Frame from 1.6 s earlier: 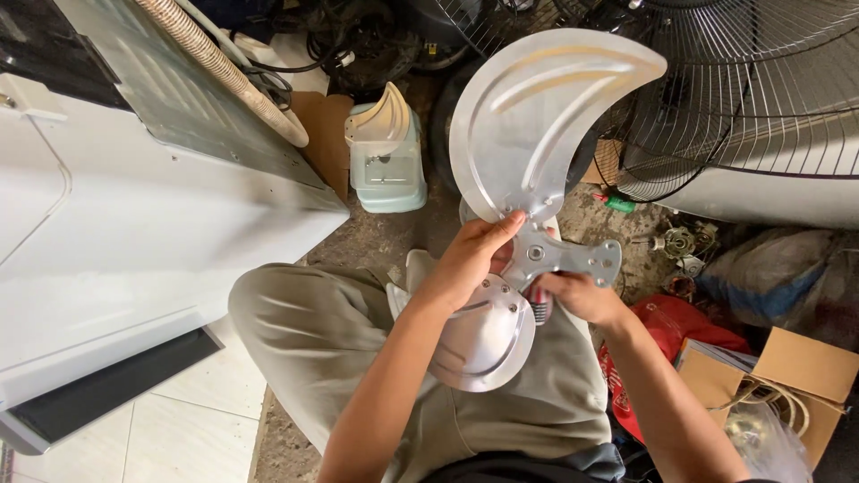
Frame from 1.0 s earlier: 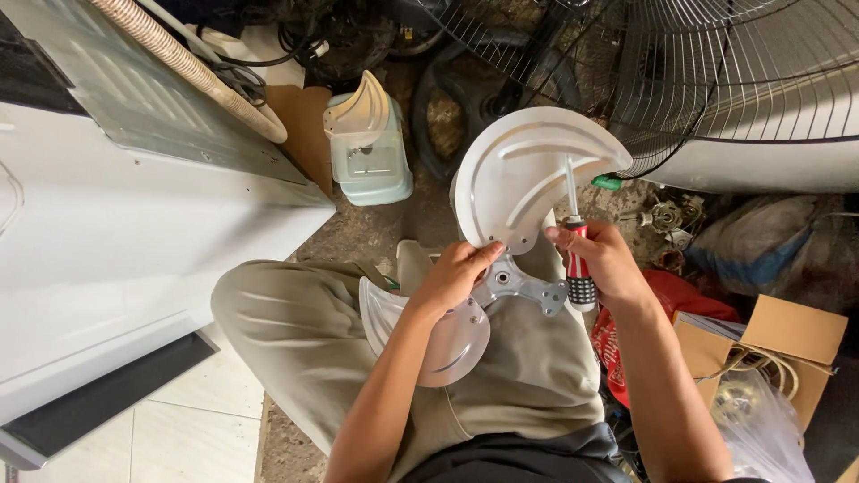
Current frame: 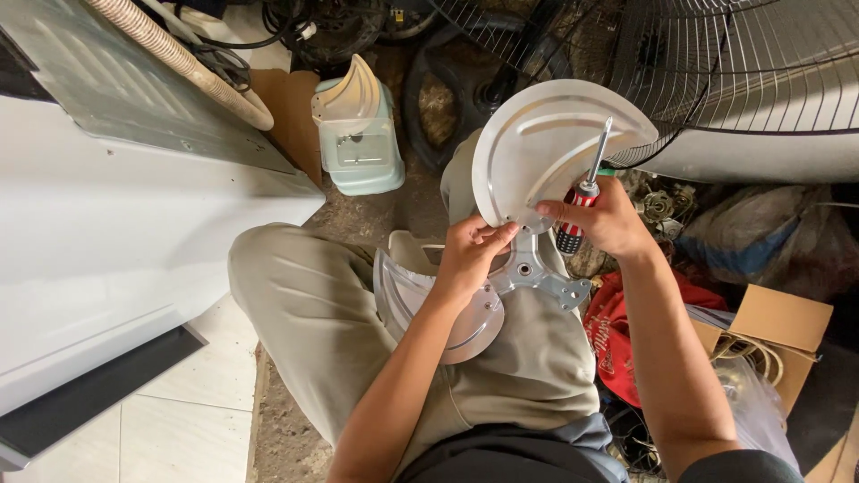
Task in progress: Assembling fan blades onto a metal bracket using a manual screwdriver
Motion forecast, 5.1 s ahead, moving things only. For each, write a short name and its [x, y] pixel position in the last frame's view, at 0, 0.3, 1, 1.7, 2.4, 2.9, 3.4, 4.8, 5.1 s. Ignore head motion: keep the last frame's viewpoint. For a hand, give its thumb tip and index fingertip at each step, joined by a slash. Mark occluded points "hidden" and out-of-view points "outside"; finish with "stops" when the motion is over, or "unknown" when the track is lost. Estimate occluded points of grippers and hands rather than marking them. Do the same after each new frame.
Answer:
red-handled screwdriver: [584, 199] [583, 196] [543, 323] [564, 255] [547, 254] [545, 252] [531, 258] stops
left hand: [519, 224]/[512, 224] [519, 226]/[512, 218] [504, 210]/[496, 209] [510, 224]/[503, 212] [503, 233]/[498, 218] [508, 232]/[503, 217] [516, 223]/[511, 206] stops
right hand: [530, 210]/[535, 190] [527, 207]/[538, 196] [516, 330]/[541, 339] [537, 237]/[554, 244] [522, 247]/[526, 228] [531, 258]/[534, 241] [572, 227]/[575, 223] [528, 228]/[526, 225] [530, 222]/[524, 221]

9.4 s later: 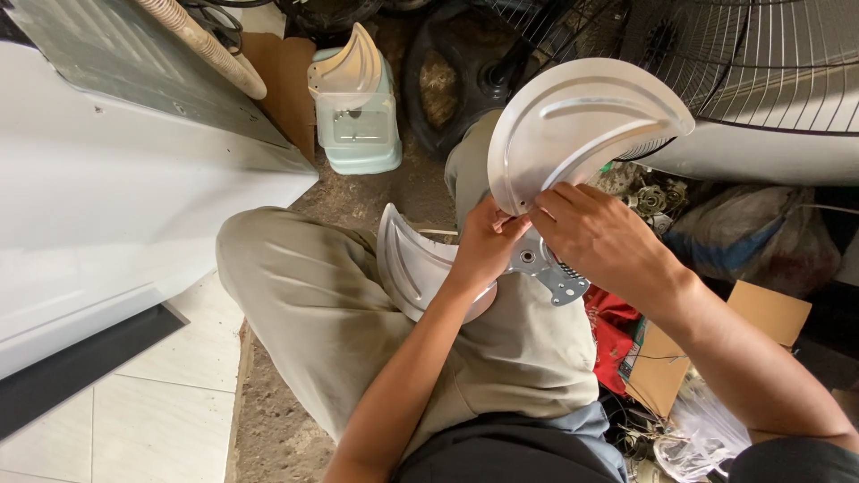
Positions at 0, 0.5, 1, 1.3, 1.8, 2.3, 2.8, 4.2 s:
silver fan blade assembly with metal bracket: [532, 236] [533, 236] [535, 236] [534, 237] [535, 236] [535, 236] [533, 235] [474, 237]
red-handled screwdriver: [564, 266] [564, 266] [564, 266] [564, 266] [564, 266] [564, 266] [564, 266] [521, 264]
left hand: [530, 220]/[530, 195] [533, 217]/[534, 197] [530, 219]/[529, 199] [534, 218]/[535, 196] [534, 219]/[534, 199] [536, 218]/[535, 199] [534, 218]/[532, 195] [462, 225]/[450, 211]
right hand: [553, 214]/[546, 224] [557, 211]/[546, 223] [545, 220]/[542, 218] [541, 220]/[541, 219] [540, 219]/[543, 221] [538, 222]/[545, 214] [584, 212]/[585, 198] [514, 200]/[501, 198]

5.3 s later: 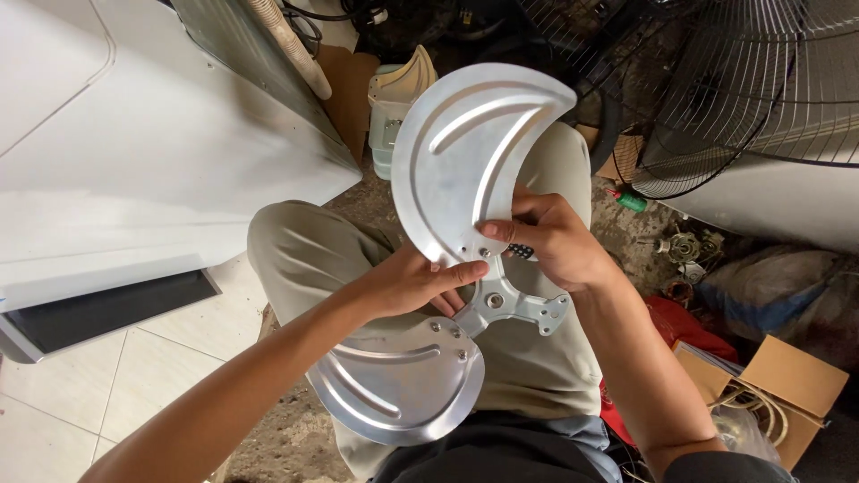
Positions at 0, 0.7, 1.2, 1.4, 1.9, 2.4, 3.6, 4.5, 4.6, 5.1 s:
silver fan blade assembly with metal bracket: [489, 274] [477, 260] [429, 237] [391, 236] [364, 191] [368, 208] [373, 189] [531, 235] [532, 237] [531, 243]
red-handled screwdriver: [518, 248] [508, 217] [456, 188] [468, 147] [449, 121] [424, 142] [477, 117] [618, 237] [614, 240] [605, 240]
small metal screw: hidden hidden hidden hidden hidden hidden [418, 122] [523, 216] [521, 217] [516, 222]
left hand: [488, 268]/[486, 263] [481, 240]/[472, 244] [424, 218]/[423, 232] [385, 222]/[381, 242] [361, 174]/[355, 195] [362, 196]/[357, 216] [366, 175]/[359, 195] [538, 215]/[513, 248] [535, 220]/[524, 239] [535, 226]/[523, 238]
right hand: [477, 226]/[481, 229] [469, 215]/[482, 227] [449, 175]/[448, 197] [472, 163]/[480, 143] [457, 126]/[464, 121] [426, 146]/[430, 140] [501, 116]/[507, 109] [664, 246]/[654, 232] [658, 247]/[650, 233] [649, 248]/[639, 237]

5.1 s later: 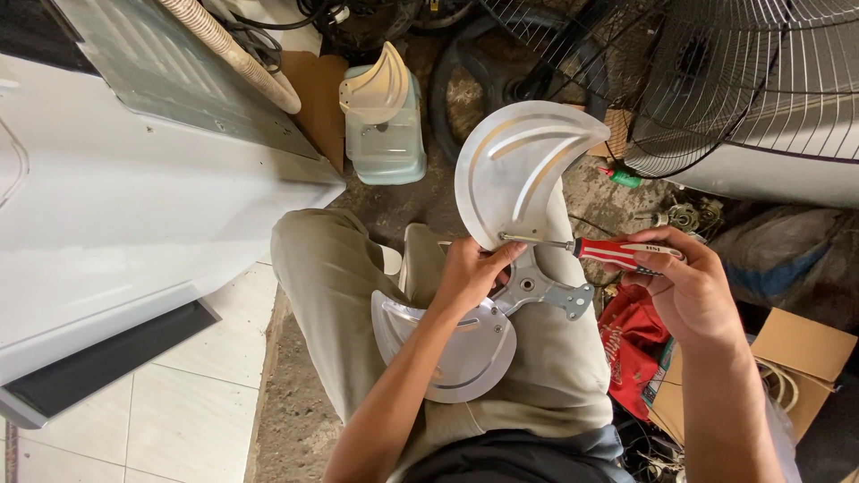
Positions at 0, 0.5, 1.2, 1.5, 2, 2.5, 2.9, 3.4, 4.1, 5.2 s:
red-handled screwdriver: [597, 250] [599, 250] [630, 260] [656, 308] hidden hidden hidden hidden hidden hidden
left hand: [522, 246]/[512, 256] [504, 240]/[502, 267] [504, 239]/[506, 269] [508, 241]/[502, 274] [505, 248]/[513, 275] [504, 248]/[513, 273] [504, 248]/[512, 271] [507, 250]/[513, 267] [506, 251]/[517, 262] [507, 257]/[520, 266]
right hand: [644, 255]/[633, 243] [640, 255]/[633, 243] [684, 257]/[663, 243] [596, 262]/[582, 225] [512, 243]/[514, 242] [512, 244]/[511, 237] [520, 240]/[513, 237] [511, 244]/[506, 243] [512, 240]/[508, 249] [512, 248]/[513, 239]

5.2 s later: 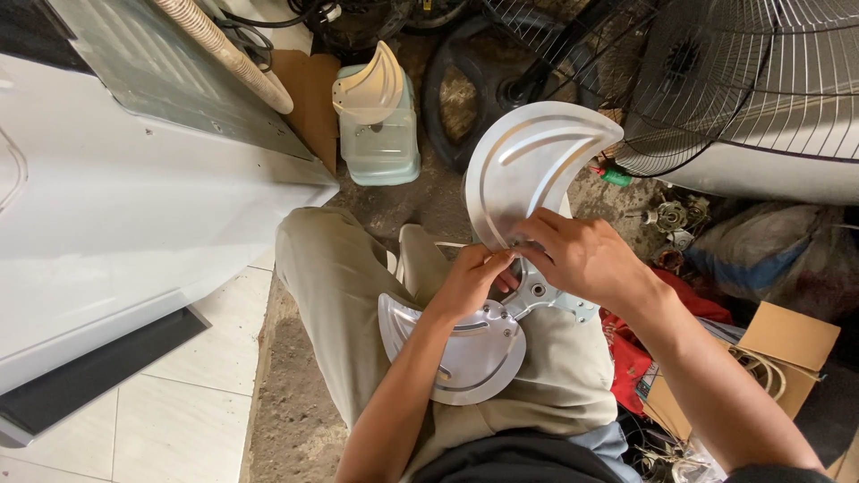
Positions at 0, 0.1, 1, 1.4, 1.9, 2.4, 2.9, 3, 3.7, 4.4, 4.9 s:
silver fan blade assembly with metal bracket: [529, 272] [530, 273] [529, 274] [529, 275] [517, 274] [430, 240] [358, 219] [354, 217] [367, 213] [364, 188] [483, 209]
red-handled screwdriver: hidden hidden hidden hidden hidden [535, 138] [435, 186] [417, 180] [416, 159] [451, 117] [555, 176]
small metal screw: hidden hidden hidden hidden hidden [403, 227] [327, 212] [325, 211] hidden hidden [448, 204]
left hand: [511, 257]/[524, 265] [513, 257]/[523, 266] [512, 256]/[521, 261] [509, 256]/[519, 259] [510, 268]/[515, 259] [430, 243]/[431, 249] [352, 224]/[353, 234] [348, 223]/[350, 232] [362, 217]/[348, 248] [355, 193]/[361, 212] [490, 215]/[481, 216]
right hand: [521, 248]/[521, 238] [523, 248]/[519, 247] [518, 244]/[523, 245] [513, 248]/[520, 252] [503, 254]/[499, 240] [474, 112]/[482, 118] [408, 155]/[407, 149] [392, 150]/[391, 138] [377, 147]/[374, 144] [391, 77]/[387, 76] [505, 173]/[488, 162]

